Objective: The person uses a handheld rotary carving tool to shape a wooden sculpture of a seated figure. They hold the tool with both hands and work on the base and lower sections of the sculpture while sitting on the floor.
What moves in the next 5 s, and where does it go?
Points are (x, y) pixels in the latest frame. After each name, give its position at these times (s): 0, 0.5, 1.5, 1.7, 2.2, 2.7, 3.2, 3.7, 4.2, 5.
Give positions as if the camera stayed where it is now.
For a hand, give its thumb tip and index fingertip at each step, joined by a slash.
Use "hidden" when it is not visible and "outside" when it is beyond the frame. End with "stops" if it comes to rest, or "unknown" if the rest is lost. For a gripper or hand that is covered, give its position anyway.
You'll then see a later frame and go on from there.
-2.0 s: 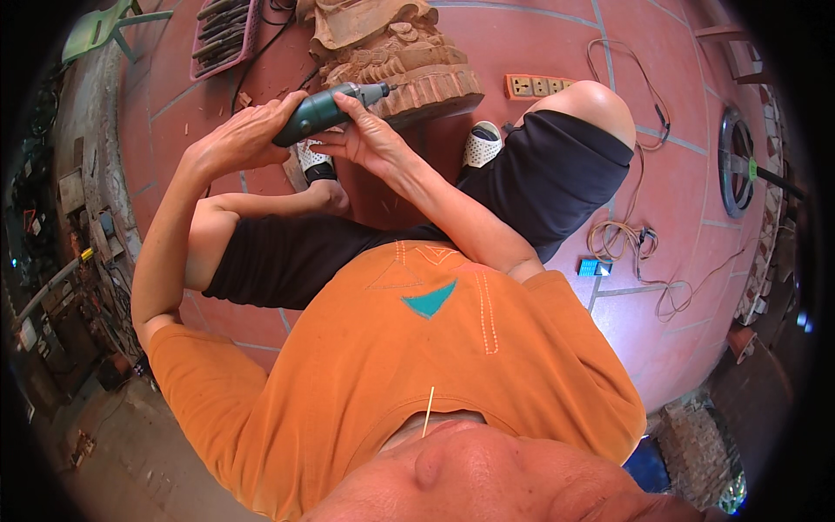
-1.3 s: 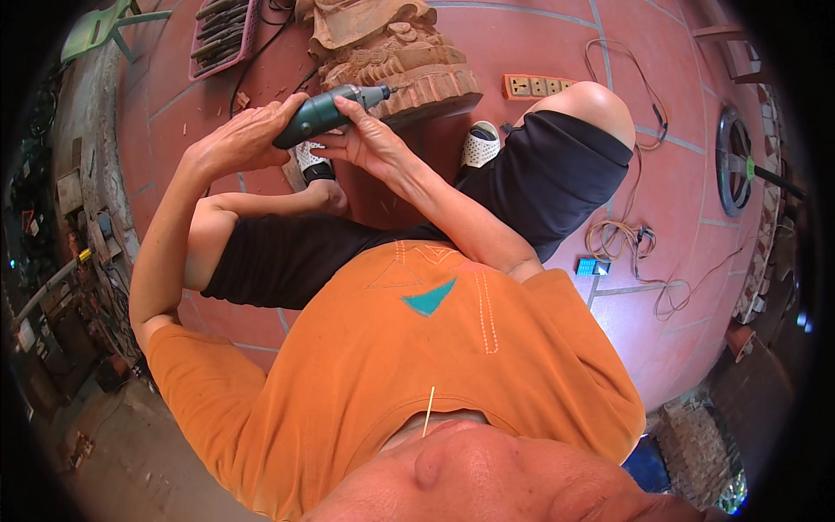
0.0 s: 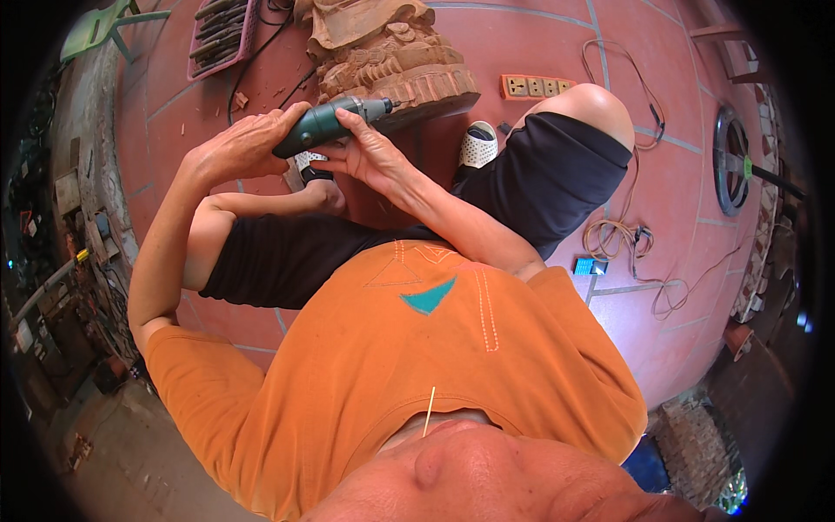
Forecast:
green handheld rotary carving tool: (327, 123) (329, 124) (328, 124) (328, 122) (327, 116) (326, 113) (327, 118) (334, 120) (333, 117) (343, 98)
left hand: (274, 165)/(305, 113) (274, 164)/(306, 113) (274, 163)/(309, 111) (273, 162)/(308, 110) (275, 157)/(304, 106) (275, 154)/(302, 104) (275, 160)/(306, 108) (282, 163)/(309, 109) (284, 158)/(307, 114) (289, 143)/(305, 96)
right hand: (342, 110)/(323, 116) (343, 112)/(324, 116) (343, 112)/(324, 117) (342, 111)/(328, 113) (341, 104)/(322, 108) (340, 99)/(323, 105) (343, 105)/(324, 110) (347, 111)/(326, 115) (347, 107)/(327, 110) (364, 82)/(336, 92)

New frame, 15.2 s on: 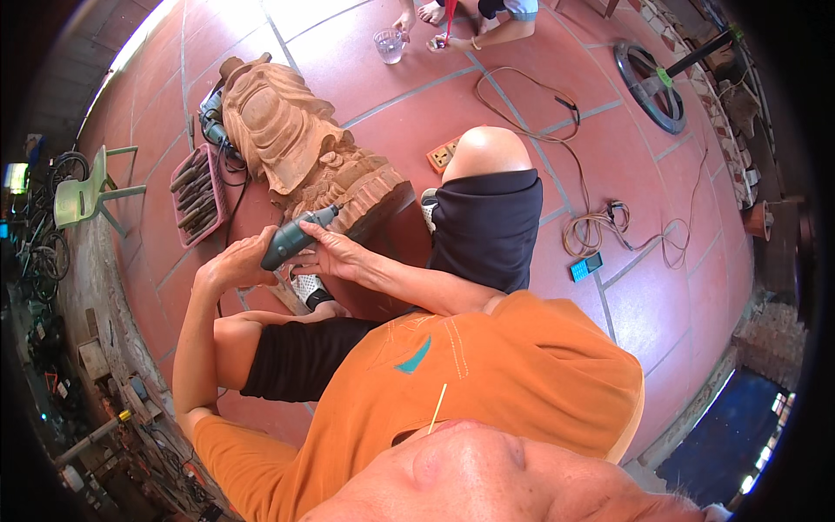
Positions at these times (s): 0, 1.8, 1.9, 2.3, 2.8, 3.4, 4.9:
green handheld rotary carving tool: (294, 238) (294, 239) (294, 239) (293, 239) (293, 239) (294, 239) (303, 252)
right hand: (302, 222)/(292, 229) (303, 222)/(291, 229) (302, 222)/(291, 229) (302, 222)/(291, 229) (302, 222)/(291, 230) (302, 223)/(291, 230) (309, 240)/(300, 246)

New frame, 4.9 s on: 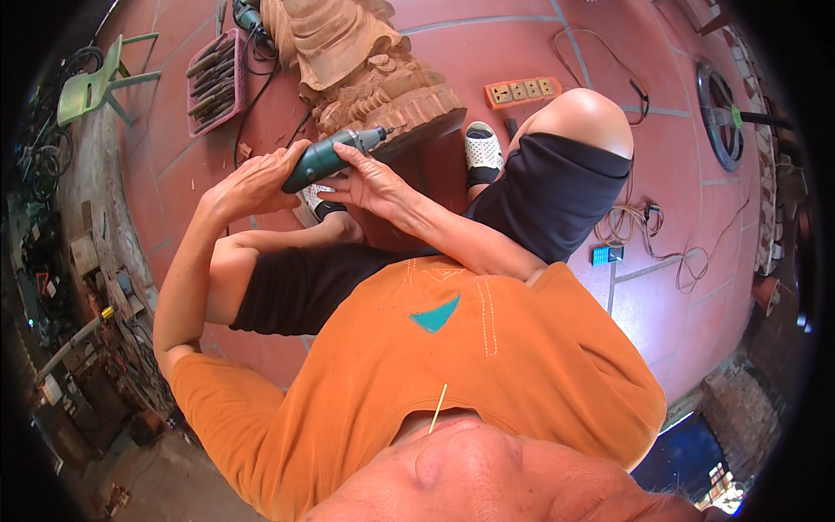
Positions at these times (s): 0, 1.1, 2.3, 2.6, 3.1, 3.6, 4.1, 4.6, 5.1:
left hand: (290, 201)/(306, 148) (293, 196)/(300, 144) (289, 188)/(301, 142) stops

